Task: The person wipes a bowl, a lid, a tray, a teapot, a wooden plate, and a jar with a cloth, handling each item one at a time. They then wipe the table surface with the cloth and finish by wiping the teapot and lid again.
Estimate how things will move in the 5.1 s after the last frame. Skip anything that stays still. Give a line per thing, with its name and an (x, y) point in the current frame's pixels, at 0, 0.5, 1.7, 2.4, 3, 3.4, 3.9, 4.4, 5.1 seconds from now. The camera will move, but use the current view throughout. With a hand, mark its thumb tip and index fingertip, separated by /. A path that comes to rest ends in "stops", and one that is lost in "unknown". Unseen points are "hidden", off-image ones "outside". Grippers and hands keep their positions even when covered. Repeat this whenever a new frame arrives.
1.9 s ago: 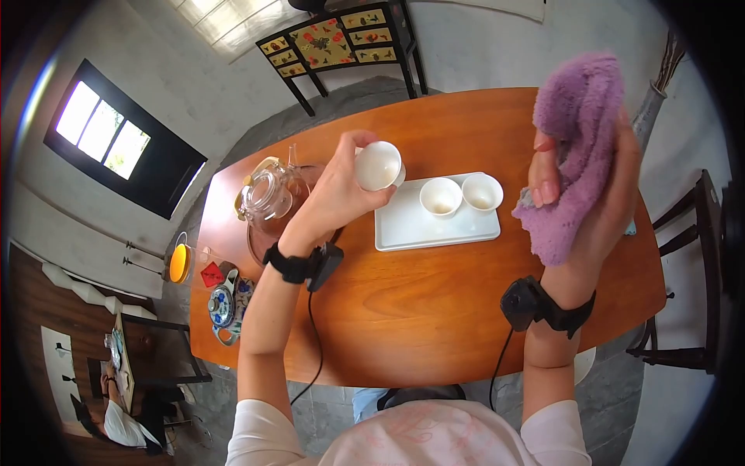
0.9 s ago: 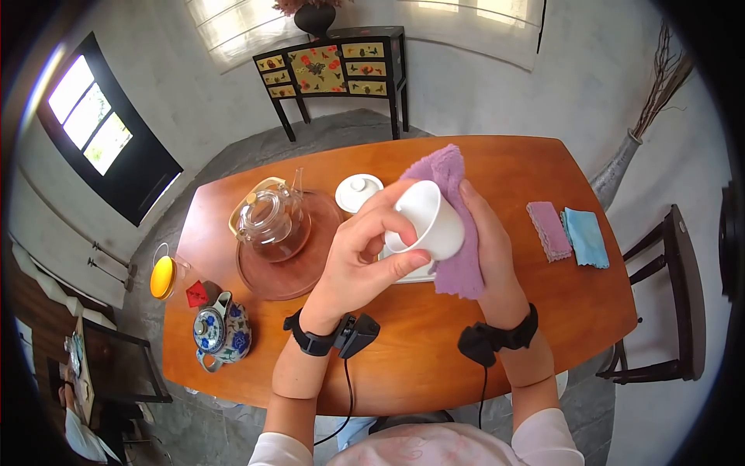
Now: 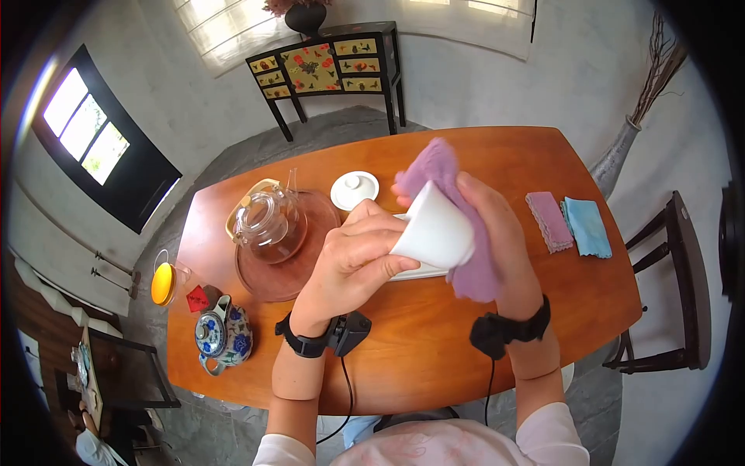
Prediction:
purple cloth with grey edge: (468, 221) (454, 185) (446, 238) (445, 175) (453, 262) (440, 187) (419, 186) (413, 189) (435, 242)
white teacup: (434, 228) (394, 198) (418, 200) (446, 219) (420, 203) (400, 191) (380, 187) (374, 186) (403, 198)
left hand: (418, 266)/(419, 248) (376, 214)/(387, 201) (400, 233)/(417, 216) (418, 254)/(426, 238) (402, 241)/(413, 227) (400, 223)/(404, 212) (350, 190)/(374, 187) (380, 211)/(391, 194) (385, 238)/(400, 225)
right hand: (455, 192)/(422, 184) (493, 192)/(467, 154) (465, 179)/(426, 181) (453, 198)/(431, 180) (463, 176)/(411, 183) (432, 214)/(444, 170) (435, 207)/(430, 167) (405, 227)/(399, 186) (428, 199)/(411, 170)

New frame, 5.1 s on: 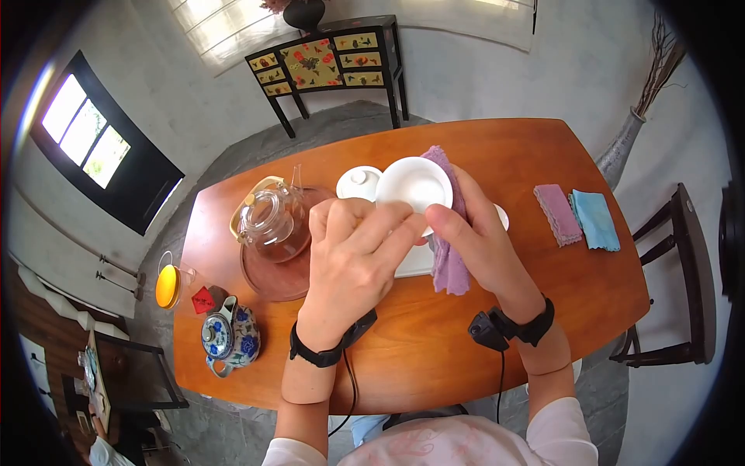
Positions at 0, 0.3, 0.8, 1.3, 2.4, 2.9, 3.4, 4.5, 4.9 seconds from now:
purple cloth with grey edge: (449, 239) (456, 272) (447, 202) (486, 205) (419, 285) (483, 168) (458, 280) (474, 271) (470, 282)
white teacup: (414, 193) (417, 207) (415, 223) (415, 221) (408, 221) (414, 215) (436, 237) (439, 233) (446, 226)
left hand: (396, 236)/(411, 222) (443, 247)/(406, 177) (445, 262)/(406, 186) (440, 283)/(394, 191) (387, 261)/(403, 193) (432, 260)/(404, 179) (448, 279)/(428, 214) (447, 251)/(422, 211) (452, 254)/(422, 195)
right hand: (442, 194)/(422, 164) (443, 191)/(413, 190) (474, 211)/(458, 148) (481, 186)/(460, 175) (464, 187)/(474, 149) (505, 161)/(484, 138) (432, 225)/(426, 198) (442, 225)/(440, 201) (441, 216)/(441, 197)

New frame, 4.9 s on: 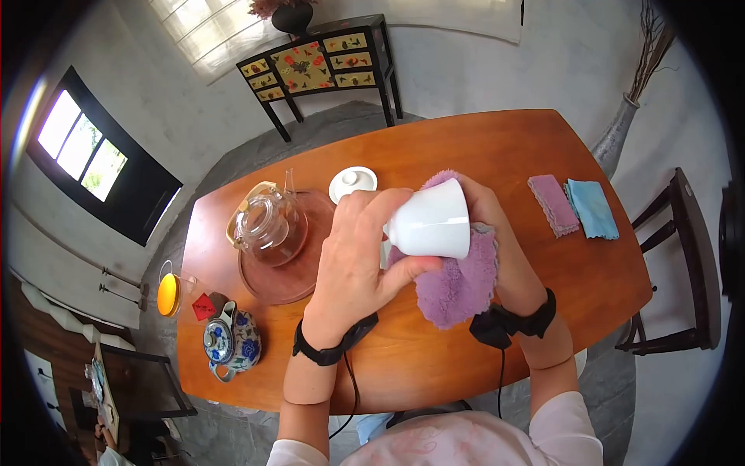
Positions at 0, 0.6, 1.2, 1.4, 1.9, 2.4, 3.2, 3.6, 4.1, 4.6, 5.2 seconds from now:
purple cloth with grey edge: (458, 277) (458, 269) (454, 235) (481, 209) (450, 211) (377, 201) (463, 172) (490, 194) (457, 174) (536, 172) (571, 167)
white teacup: (430, 221) (420, 234) (411, 240) (400, 230) (396, 215) (407, 215) (421, 214) (391, 182) (422, 206) (354, 233) (403, 176)
left hand: (437, 249)/(404, 192) (437, 252)/(413, 207) (406, 230)/(415, 207) (349, 189)/(407, 205) (397, 228)/(390, 186) (367, 202)/(394, 191) (432, 244)/(435, 205) (389, 216)/(398, 201) (414, 241)/(425, 217) (359, 253)/(350, 243) (408, 191)/(397, 188)
right hand: (425, 212)/(425, 193) (417, 228)/(422, 205) (427, 217)/(434, 196) (488, 169)/(481, 153) (412, 248)/(415, 207) (379, 269)/(366, 218) (444, 178)/(439, 166) (454, 213)/(470, 164) (446, 161)/(433, 191) (560, 129)/(531, 149) (599, 137)/(570, 137)

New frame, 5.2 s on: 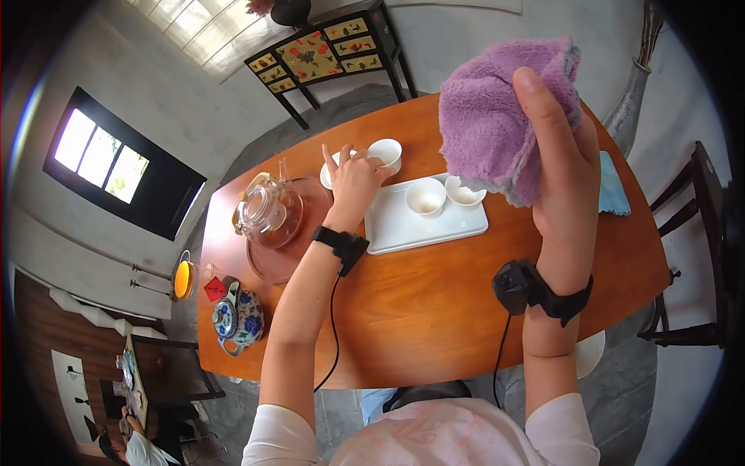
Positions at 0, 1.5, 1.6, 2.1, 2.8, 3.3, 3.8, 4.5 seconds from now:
purple cloth with grey edge: (498, 122) (305, 179) (311, 167) (322, 182) (355, 155) (346, 155) (341, 168) (396, 201)
white teacup: (384, 156) hidden hidden hidden hidden hidden (317, 160) (317, 160)
white teacup: (426, 198) hidden hidden (331, 194) (360, 192) (337, 175) (370, 214) (362, 176)
left hand: (391, 170)/(382, 168) (324, 165)/(328, 134) (332, 183)/(319, 141) (338, 191)/(333, 154) (371, 207)/(320, 146) (358, 192)/(308, 143) (339, 200)/(375, 179) (381, 214)/(330, 159)
right hand: (525, 77)/(497, 89) (322, 233)/(298, 174) (328, 225)/(305, 166) (326, 228)/(312, 172) (354, 170)/(354, 138) (339, 189)/(339, 142) (362, 192)/(339, 165) (371, 158)/(366, 152)

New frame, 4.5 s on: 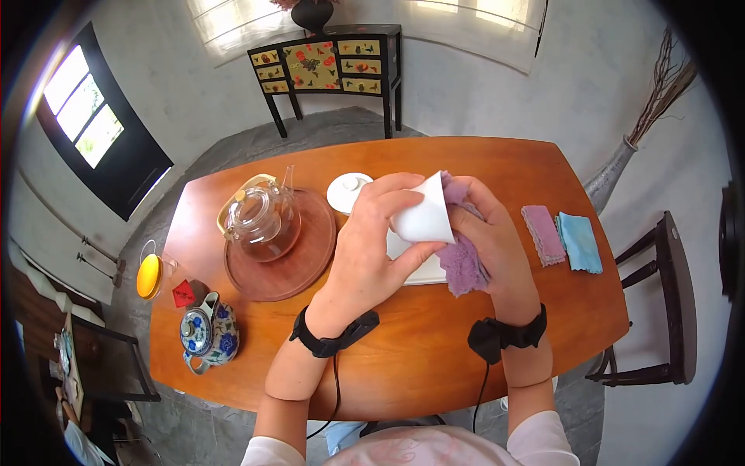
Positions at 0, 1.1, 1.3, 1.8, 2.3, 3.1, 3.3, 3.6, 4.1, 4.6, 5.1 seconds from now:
purple cloth with grey edge: (462, 245) (464, 226) (461, 213) (411, 230) (407, 240) (473, 240) (473, 196) (415, 231) (531, 208) (473, 236) (476, 209)
white teacup: (424, 212) (425, 234) (433, 241) (402, 207) (394, 213) (418, 215) (425, 221) (427, 222) (429, 223) (433, 234) (436, 233)
left hand: (441, 254)/(418, 189) (442, 272)/(435, 187) (439, 279)/(431, 190) (413, 230)/(401, 172) (419, 230)/(405, 175) (437, 253)/(416, 182) (442, 259)/(420, 186) (422, 228)/(410, 179) (435, 254)/(427, 186) (431, 249)/(435, 194) (449, 288)/(428, 191)
right hand: (449, 199)/(438, 190) (450, 214)/(443, 198) (458, 207)/(455, 187) (416, 260)/(409, 223) (409, 270)/(412, 222) (462, 260)/(473, 227) (469, 245)/(481, 178) (417, 269)/(420, 200) (510, 240)/(522, 195) (480, 228)/(469, 198) (471, 203)/(434, 180)

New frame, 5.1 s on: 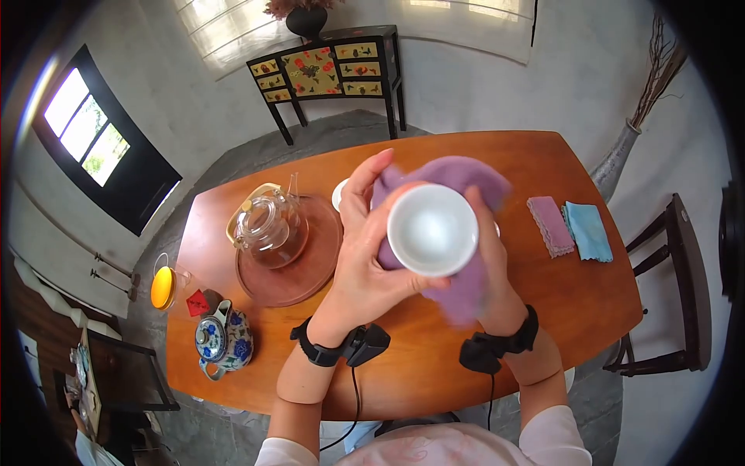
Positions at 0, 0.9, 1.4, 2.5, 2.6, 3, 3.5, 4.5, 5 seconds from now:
purple cloth with grey edge: (471, 204) (476, 229) (455, 211) (473, 242) (476, 225) (395, 223) (440, 199) (414, 217) (482, 216)
white teacup: (432, 231) (444, 212) (426, 211) (435, 214) (436, 212) (378, 176) (413, 207) (439, 220) (451, 226)
left hand: (449, 285)/(421, 190) (444, 265)/(428, 218) (411, 239)/(417, 222) (409, 242)/(426, 239) (414, 244)/(423, 235) (389, 214)/(393, 197) (402, 242)/(422, 227) (442, 249)/(398, 168) (460, 259)/(446, 203)
right hand: (465, 198)/(428, 178) (470, 180)/(435, 177) (445, 204)/(427, 175) (471, 187)/(443, 183) (469, 187)/(451, 176) (401, 239)/(406, 193) (431, 214)/(425, 171) (423, 243)/(411, 205) (477, 170)/(446, 177)

